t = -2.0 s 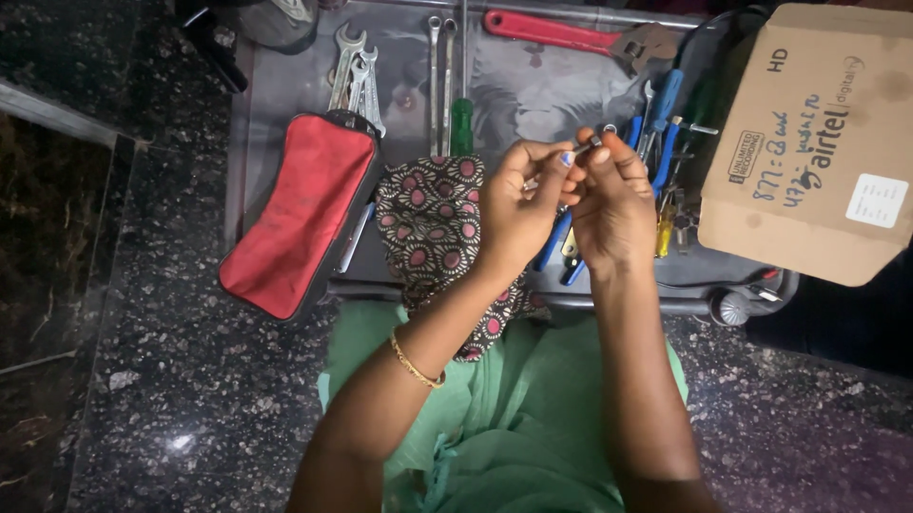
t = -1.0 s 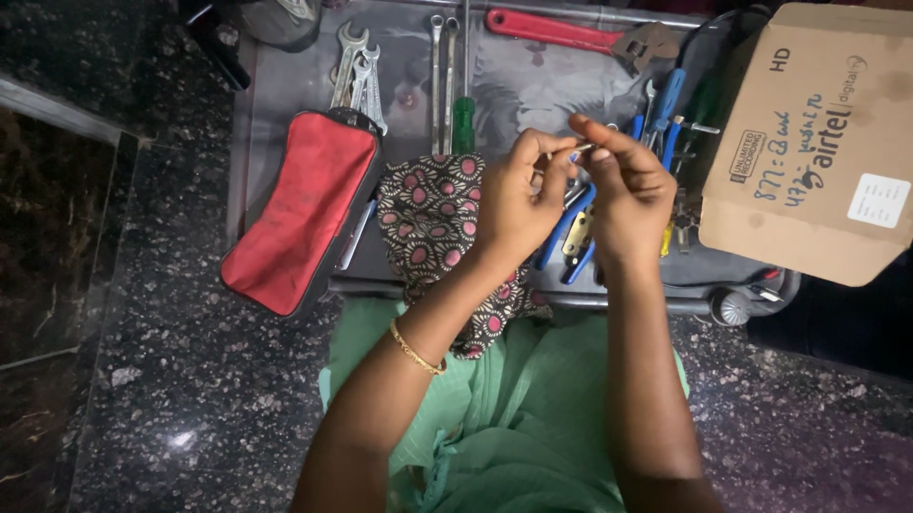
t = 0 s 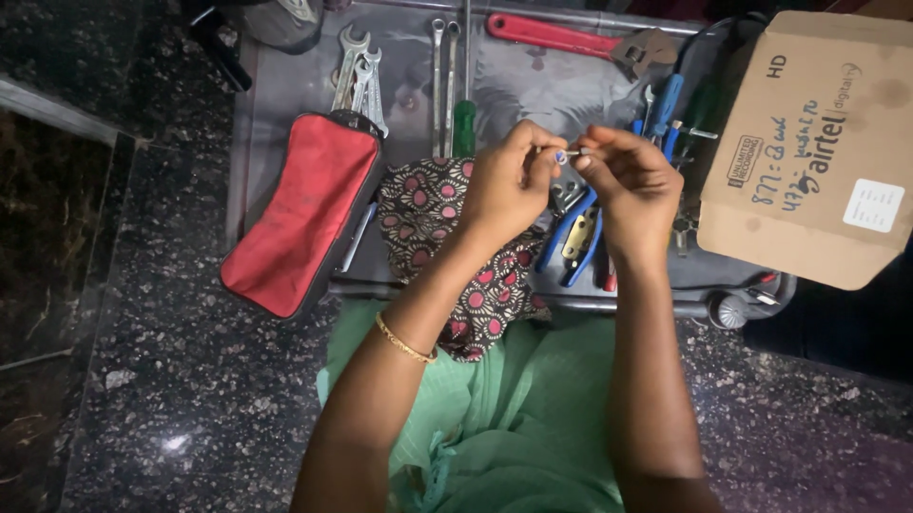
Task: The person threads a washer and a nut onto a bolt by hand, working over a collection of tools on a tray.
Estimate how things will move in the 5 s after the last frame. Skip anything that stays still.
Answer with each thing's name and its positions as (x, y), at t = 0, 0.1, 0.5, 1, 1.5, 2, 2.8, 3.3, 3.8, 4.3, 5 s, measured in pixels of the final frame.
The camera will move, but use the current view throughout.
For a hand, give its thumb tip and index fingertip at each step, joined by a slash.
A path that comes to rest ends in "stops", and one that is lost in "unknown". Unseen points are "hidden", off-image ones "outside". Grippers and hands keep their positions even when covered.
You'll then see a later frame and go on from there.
right hand: (581, 160)/(594, 132) (582, 162)/(596, 131) (588, 163)/(598, 138) (588, 157)/(581, 142) (586, 161)/(591, 140) (584, 166)/(591, 142) (591, 156)/(627, 111) (595, 146)/(599, 138) (609, 143)/(589, 171) (604, 145)/(589, 145) (594, 153)/(578, 159)

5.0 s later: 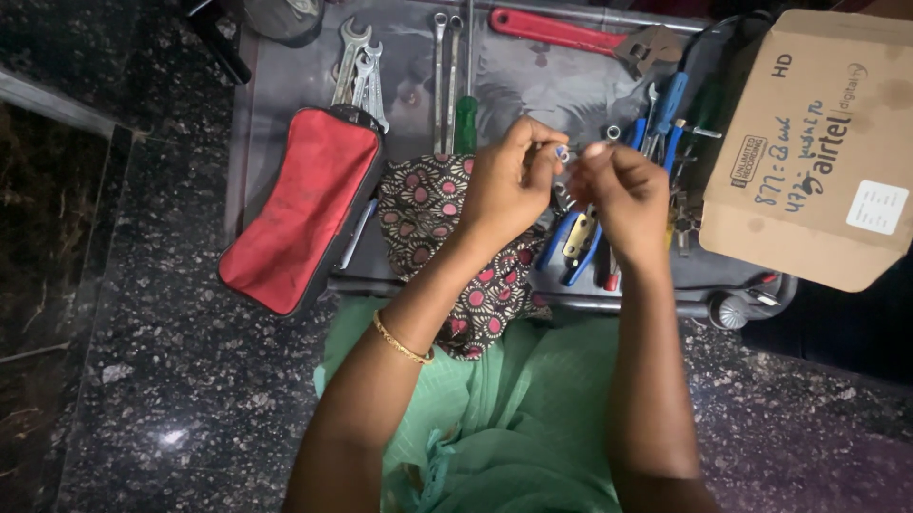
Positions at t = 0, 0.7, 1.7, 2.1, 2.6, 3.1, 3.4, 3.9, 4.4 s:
right hand: (594, 153)/(578, 159) (579, 158)/(578, 144) (578, 163)/(582, 148) (571, 165)/(581, 150) (578, 159)/(578, 145) (580, 150)/(568, 158) (567, 160)/(576, 135) (577, 155)/(583, 138) (585, 148)/(581, 154)

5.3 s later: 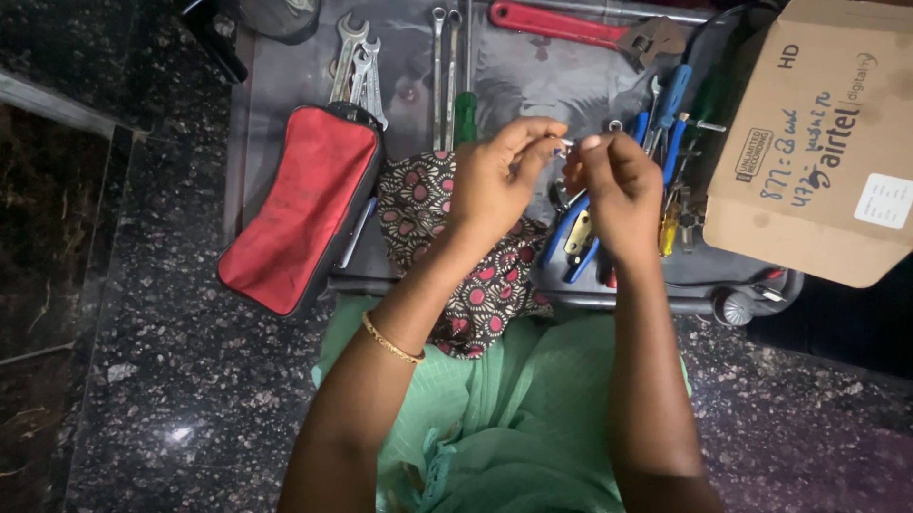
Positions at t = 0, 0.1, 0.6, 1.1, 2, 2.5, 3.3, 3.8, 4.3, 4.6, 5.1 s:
small hex nut: (575, 145) (577, 147) (584, 150) (576, 146) (570, 149) hidden hidden (564, 147) (568, 142) (570, 147) (554, 148)
left hand: (552, 144)/(558, 127) (555, 145)/(561, 129) (557, 150)/(564, 129) (559, 148)/(559, 128) (553, 145)/(556, 130) (555, 149)/(562, 134) (513, 184)/(518, 174) (555, 154)/(566, 131) (556, 146)/(560, 123) (561, 149)/(564, 132) (543, 146)/(538, 144)
right hand: (587, 143)/(579, 151) (592, 139)/(582, 143) (605, 132)/(583, 158) (592, 138)/(579, 154) (574, 151)/(571, 146) (578, 147)/(568, 150) (567, 164)/(570, 151) (604, 125)/(590, 123) (572, 156)/(572, 134) (569, 161)/(570, 141) (600, 155)/(595, 124)

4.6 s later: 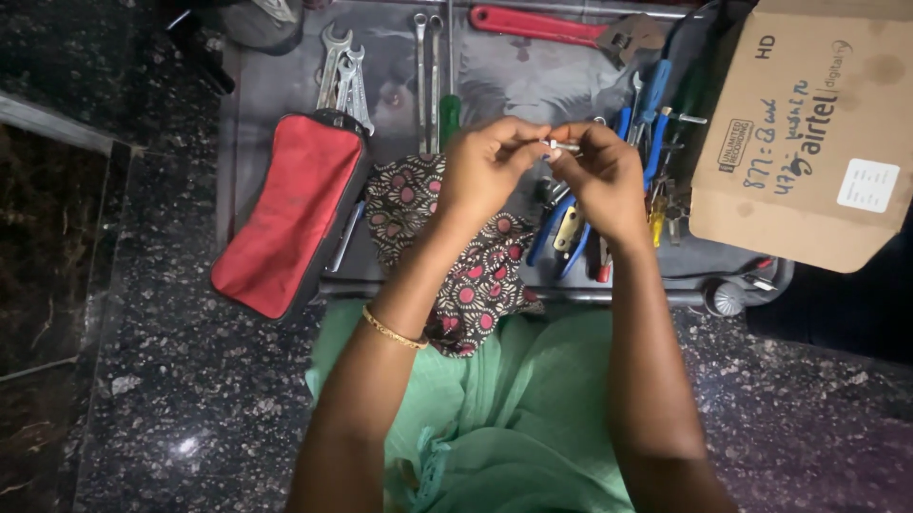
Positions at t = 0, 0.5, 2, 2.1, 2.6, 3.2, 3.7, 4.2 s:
steel bolt: (561, 145) (545, 144) (543, 124) (543, 120) (547, 108) (540, 100) (540, 104) (527, 107)
small hex nut: (553, 144) (539, 147) (539, 132) (537, 128) (541, 118) (537, 114) (537, 116) (528, 120)
steel bolt with fitted nut: hidden hidden (563, 124) (558, 123) (557, 117) (550, 113) (548, 113) (537, 108)
left hand: (544, 147)/(547, 130) (529, 144)/(524, 143) (525, 135)/(540, 119) (522, 134)/(534, 114) (524, 125)/(532, 107) (527, 123)/(538, 95) (528, 127)/(535, 100) (521, 128)/(525, 103)
right hand: (553, 157)/(553, 138) (584, 151)/(578, 121) (552, 147)/(579, 128) (550, 147)/(584, 126) (551, 145)/(577, 141) (541, 144)/(605, 118) (547, 134)/(566, 107) (536, 140)/(549, 103)

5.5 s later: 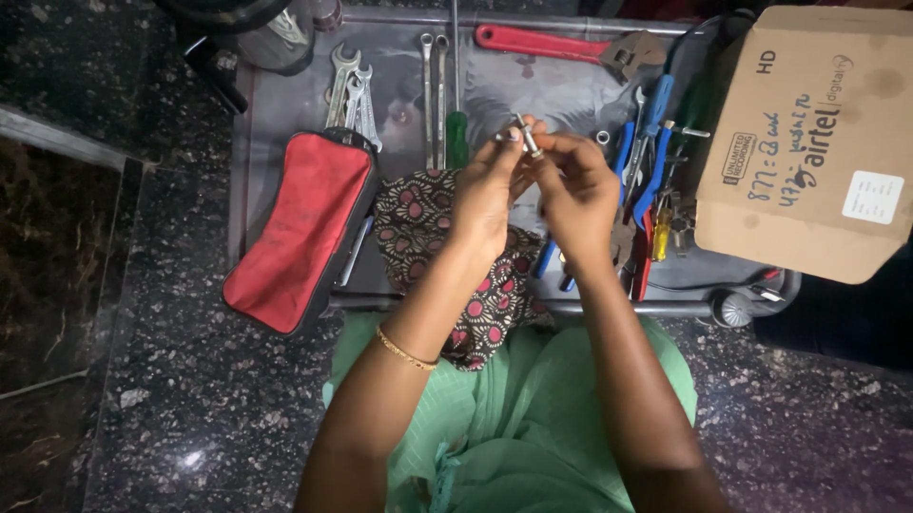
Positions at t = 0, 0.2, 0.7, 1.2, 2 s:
steel bolt: (524, 134) (525, 132) (547, 134) (547, 142) (562, 157)
small hex nut: (528, 141) (529, 141) (556, 137) (561, 144) (555, 157)
steel bolt with fitted nut: (532, 144) (533, 145) (550, 145) (547, 155) (566, 168)
left hand: (514, 135)/(530, 124) (515, 133)/(531, 124) (538, 143)/(545, 125) (524, 149)/(528, 128) (539, 164)/(538, 139)
right hand: (537, 158)/(542, 139) (537, 161)/(542, 136) (565, 148)/(556, 129) (568, 156)/(564, 130) (588, 172)/(588, 143)

